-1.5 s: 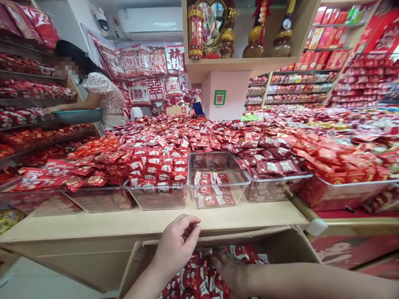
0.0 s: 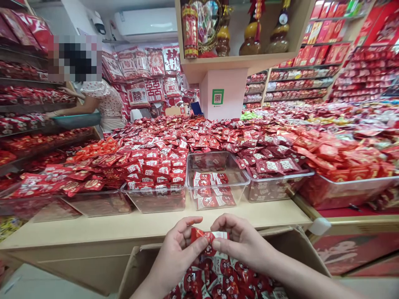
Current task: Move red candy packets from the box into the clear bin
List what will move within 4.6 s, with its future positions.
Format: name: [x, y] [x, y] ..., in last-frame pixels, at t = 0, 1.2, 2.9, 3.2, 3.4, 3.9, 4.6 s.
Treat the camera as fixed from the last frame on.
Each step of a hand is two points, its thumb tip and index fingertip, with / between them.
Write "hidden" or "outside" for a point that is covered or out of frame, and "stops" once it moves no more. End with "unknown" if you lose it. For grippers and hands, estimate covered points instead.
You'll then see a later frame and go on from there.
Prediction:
red and white candy packet: [208, 238] [219, 178] hidden hidden hidden hidden hidden
left hand: [206, 239]/[201, 221] [186, 218]/[185, 208] [195, 229]/[198, 226] [196, 231]/[200, 227] [196, 231]/[200, 226] [187, 230]/[206, 219] [208, 247]/[197, 213]
right hand: [213, 244]/[214, 234] [226, 181]/[226, 179] outside outside/[209, 293] outside/[220, 298] [216, 254]/[196, 245] [219, 248]/[217, 239]

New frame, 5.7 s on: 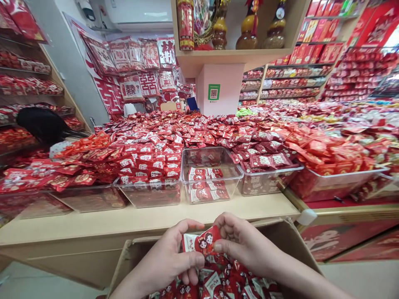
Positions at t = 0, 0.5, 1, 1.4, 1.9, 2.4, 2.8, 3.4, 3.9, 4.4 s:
red and white candy packet: [208, 240] [219, 170] [207, 176] [206, 177] [207, 176] [208, 175] [210, 175] [210, 175] hidden hidden
red and white candy packet: [190, 244] [182, 208] [179, 210] [179, 209] [179, 209] [179, 207] [179, 207] [178, 206] [178, 216] [210, 173]
left hand: [203, 258]/[203, 229] [183, 216]/[181, 205] [179, 215]/[180, 205] [180, 213]/[181, 204] [181, 213]/[181, 205] [181, 212]/[180, 203] [181, 211]/[180, 203] [179, 210]/[178, 199] [183, 218]/[181, 200] [182, 215]/[182, 207]
right hand: [214, 246]/[216, 237] [216, 178]/[212, 179] [215, 181]/[211, 178] [211, 183]/[207, 177] [208, 182]/[205, 176] [216, 180]/[208, 177] [220, 178]/[215, 178] [218, 175]/[216, 173] [186, 214]/[182, 213] [218, 185]/[217, 183]

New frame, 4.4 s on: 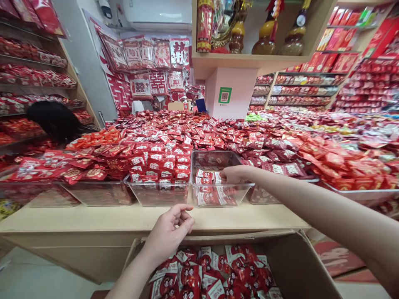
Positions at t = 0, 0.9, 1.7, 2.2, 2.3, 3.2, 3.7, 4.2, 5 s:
left hand: [193, 219]/[193, 210] [192, 217]/[193, 210] [191, 214]/[191, 208] [193, 217]/[194, 211] [194, 217]/[195, 211] [195, 219]/[196, 215] [194, 222]/[197, 216] [194, 223]/[197, 217] [198, 225]/[201, 217]
right hand: [228, 189]/[227, 187] [224, 192]/[228, 193] [223, 186]/[221, 188] [216, 188]/[215, 188] [215, 182]/[214, 182] [202, 175]/[201, 174] [204, 173]/[202, 173] [204, 174]/[202, 174] outside/[230, 288]

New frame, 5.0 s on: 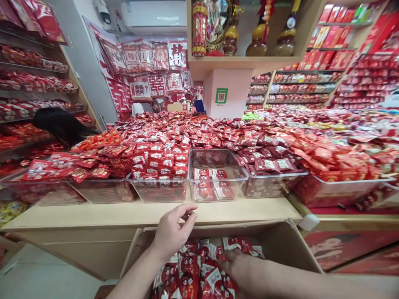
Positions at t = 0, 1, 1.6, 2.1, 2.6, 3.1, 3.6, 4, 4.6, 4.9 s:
red and white candy packet: hidden [225, 245] [213, 223] [216, 223] [218, 232] [212, 219] [216, 203] [215, 173] stops
left hand: [194, 215]/[197, 208] [228, 263]/[225, 219] [207, 220]/[209, 212] [216, 229]/[212, 215] [220, 247]/[217, 221] [216, 225]/[211, 215] [203, 211]/[200, 210] [197, 213]/[201, 213] stops
right hand: outside/[225, 272] [227, 250]/[228, 240] [217, 218]/[212, 225] [224, 213]/[228, 228] [223, 242]/[223, 238] [218, 229]/[222, 220] [223, 206]/[221, 198] [224, 182]/[219, 177] [224, 181]/[221, 183] [226, 184]/[222, 183]

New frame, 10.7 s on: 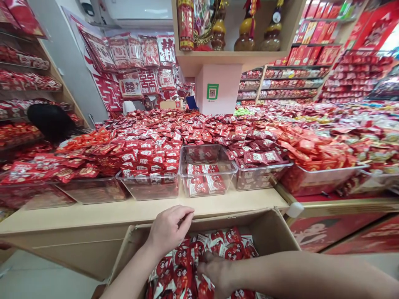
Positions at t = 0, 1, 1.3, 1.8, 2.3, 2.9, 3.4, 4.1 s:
red and white candy packet: hidden [186, 203] [200, 204] [199, 207] [200, 219] [203, 176] [192, 165] [190, 167]
red and white candy packet: hidden [194, 210] [193, 215] [199, 235] [194, 251] [183, 224] [180, 220] [182, 221]
left hand: [190, 216]/[195, 213] [190, 212]/[186, 195] [187, 202]/[192, 199] [198, 216]/[204, 215] [197, 230]/[200, 217] [186, 203]/[185, 198] [180, 199]/[183, 203] [182, 201]/[184, 203]
right hand: outside/[200, 277] [204, 198]/[197, 198] [202, 204]/[199, 210] [207, 193]/[208, 201] [204, 221]/[202, 218] [204, 173]/[202, 175] [195, 164]/[192, 162] [192, 170]/[196, 164]

